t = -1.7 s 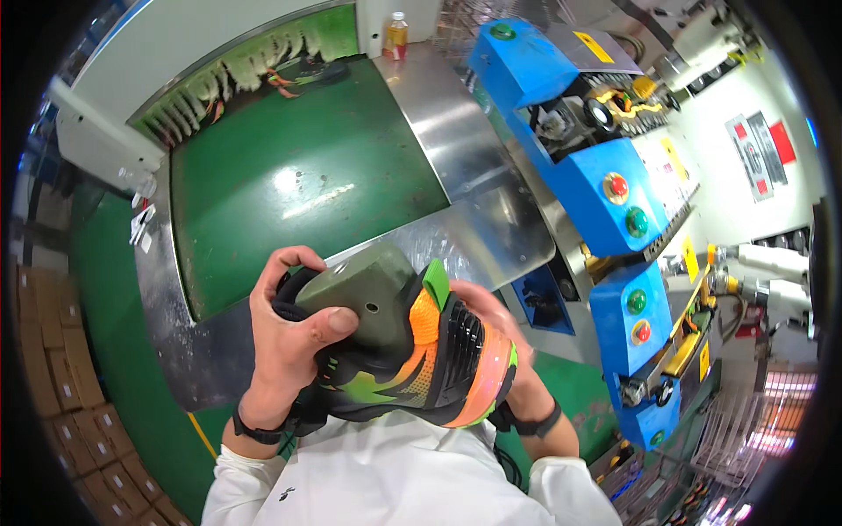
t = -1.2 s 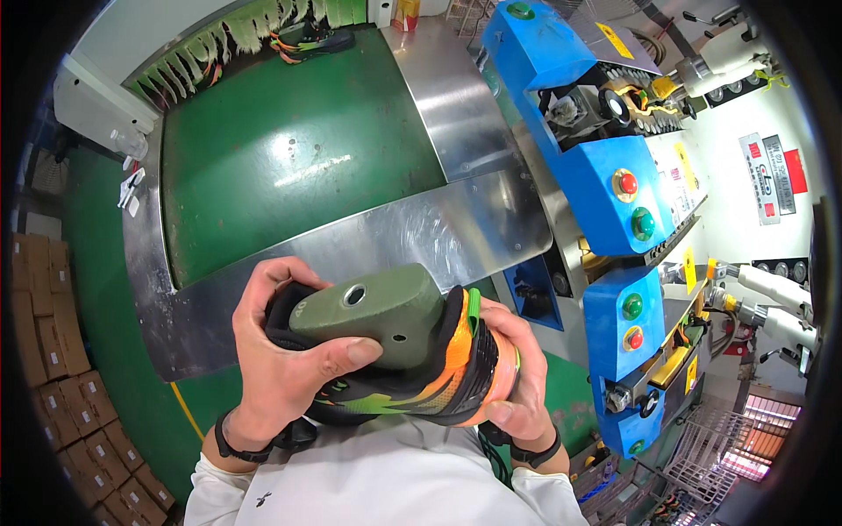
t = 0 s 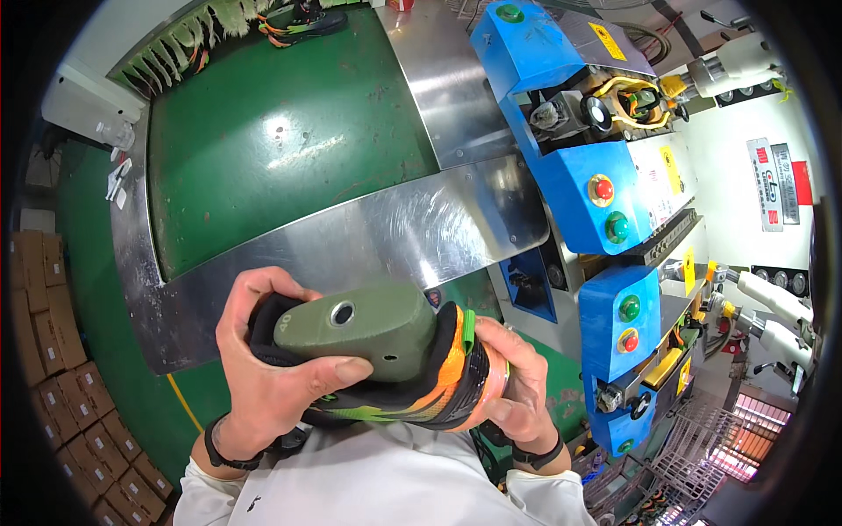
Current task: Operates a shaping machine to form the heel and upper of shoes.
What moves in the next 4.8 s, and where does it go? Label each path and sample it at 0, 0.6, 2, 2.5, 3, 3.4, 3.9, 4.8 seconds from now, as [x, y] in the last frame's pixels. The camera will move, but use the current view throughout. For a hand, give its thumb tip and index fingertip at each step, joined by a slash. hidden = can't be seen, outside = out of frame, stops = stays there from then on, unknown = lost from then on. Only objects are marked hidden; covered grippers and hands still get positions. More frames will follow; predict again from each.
black, green and orange sneaker on an olive shoe last: [375, 352] [379, 353] [377, 345] [380, 342] [370, 335] [366, 331] [359, 327] [345, 321]
left hand: [364, 364]/[297, 289] [372, 366]/[301, 289] [368, 357]/[298, 282] [370, 353]/[304, 282] [361, 346]/[294, 279] [351, 340]/[290, 278] [327, 323]/[276, 279] [314, 321]/[271, 282]
right hand: [481, 411]/[465, 320] [475, 405]/[465, 322] [468, 403]/[466, 314] [470, 394]/[468, 313] [481, 382]/[466, 295] [464, 373]/[469, 303] [452, 343]/[454, 292] [453, 336]/[434, 275]

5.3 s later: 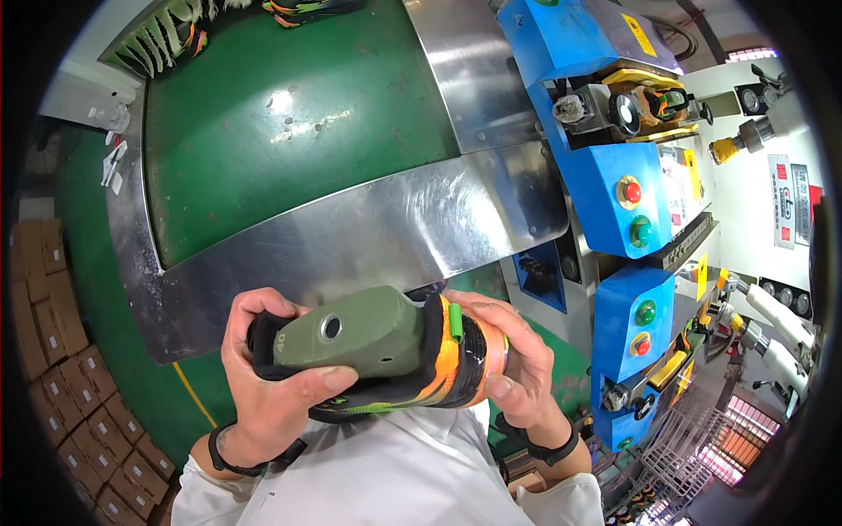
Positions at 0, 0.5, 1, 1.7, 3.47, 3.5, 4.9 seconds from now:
left hand: [348, 372]/[285, 306] [357, 377]/[293, 308] [350, 365]/[289, 306] [357, 374]/[293, 308] [348, 356]/[294, 301] stops

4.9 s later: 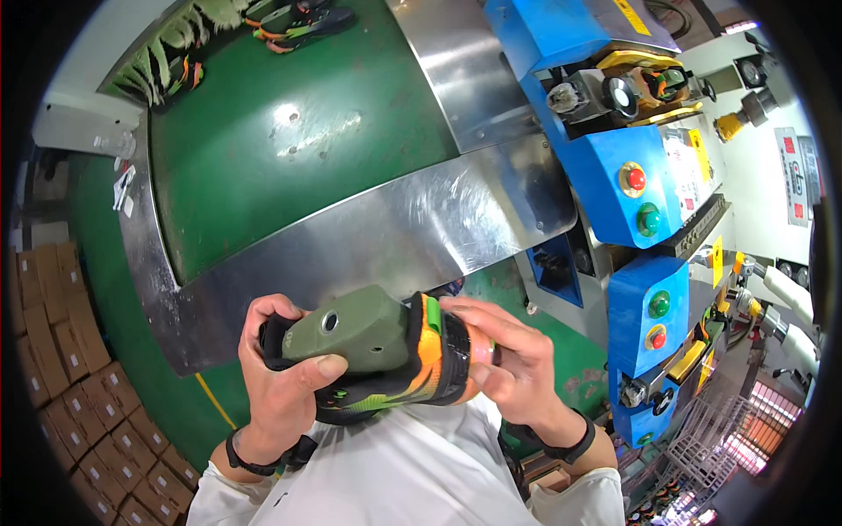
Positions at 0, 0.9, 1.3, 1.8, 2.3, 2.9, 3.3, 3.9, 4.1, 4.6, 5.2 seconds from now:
black, green and orange sneaker on an olive shoe last: [371, 355] [388, 370] [427, 375] [437, 305] [420, 282] [379, 281] [368, 272] [364, 280] [363, 271] [363, 273] [358, 268]
left hand: [337, 362]/[292, 311] [352, 373]/[311, 313] [433, 327]/[413, 278] [425, 349]/[371, 268] [406, 347]/[377, 303] [344, 322]/[324, 290] [343, 315]/[315, 277] [326, 315]/[308, 284] [331, 309]/[309, 281] [327, 302]/[311, 274] [322, 295]/[304, 267]
right hand: [469, 371]/[452, 310] [482, 410]/[479, 319] [461, 402]/[442, 334] [485, 331]/[475, 317] [443, 363]/[450, 335] [426, 288]/[408, 288] [418, 281]/[394, 289] [411, 291]/[388, 290] [418, 287]/[390, 292] [409, 280]/[390, 276] [404, 278]/[387, 279]

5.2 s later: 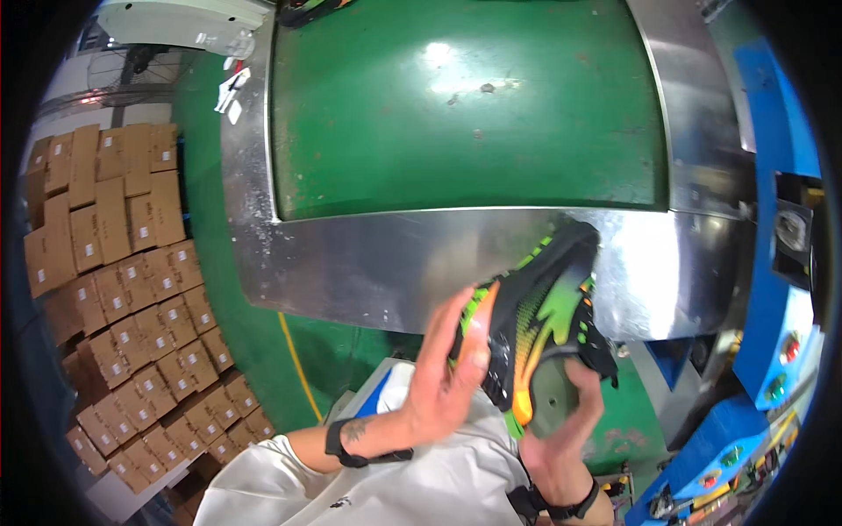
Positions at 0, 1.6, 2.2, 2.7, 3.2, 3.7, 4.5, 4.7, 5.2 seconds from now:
black, green and orange sneaker on an olive shoe last: [537, 329] [534, 326] [520, 322] [505, 318] [533, 393] [552, 391] [570, 387] [571, 387] [572, 394]
left hand: [484, 355]/[466, 295] [471, 375]/[450, 304] [487, 365]/[452, 278] [472, 346]/[456, 262] [497, 418]/[501, 325] [532, 390]/[521, 358] [538, 366]/[543, 363] [544, 370]/[548, 368] [548, 370]/[553, 375]
right hand: [581, 363]/[558, 347] [579, 388]/[540, 365] [561, 371]/[520, 348] [550, 294]/[521, 295] [576, 387]/[548, 381] [577, 387]/[553, 387] [601, 369]/[578, 369] [600, 378]/[578, 378] [602, 387]/[579, 383]

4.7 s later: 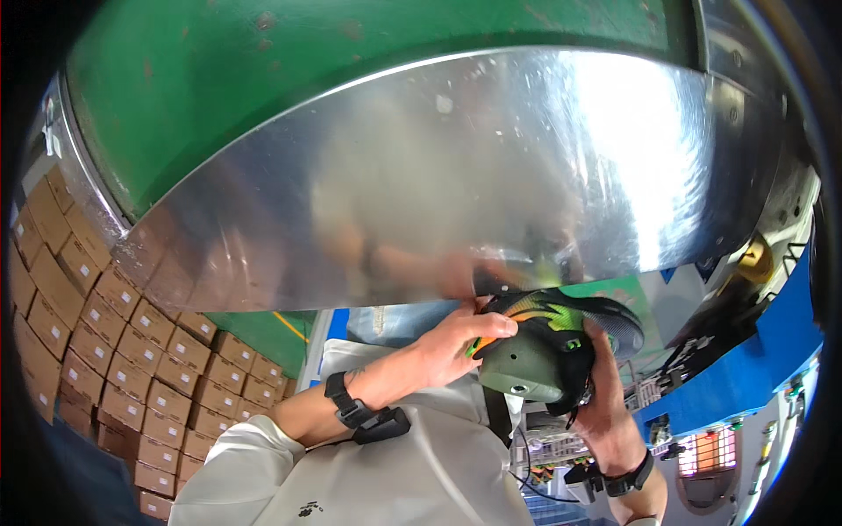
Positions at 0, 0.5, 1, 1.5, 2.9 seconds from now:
black, green and orange sneaker on an olive shoe last: [546, 342] [547, 360] [537, 354] [528, 445] hidden
left hand: [503, 328]/[511, 309] [507, 337]/[518, 323] [497, 336]/[514, 323] [505, 466]/[524, 375] unknown
right hand: [587, 324]/[555, 321] [591, 344]/[556, 335] [569, 346]/[542, 341] [589, 446]/[553, 412] outside

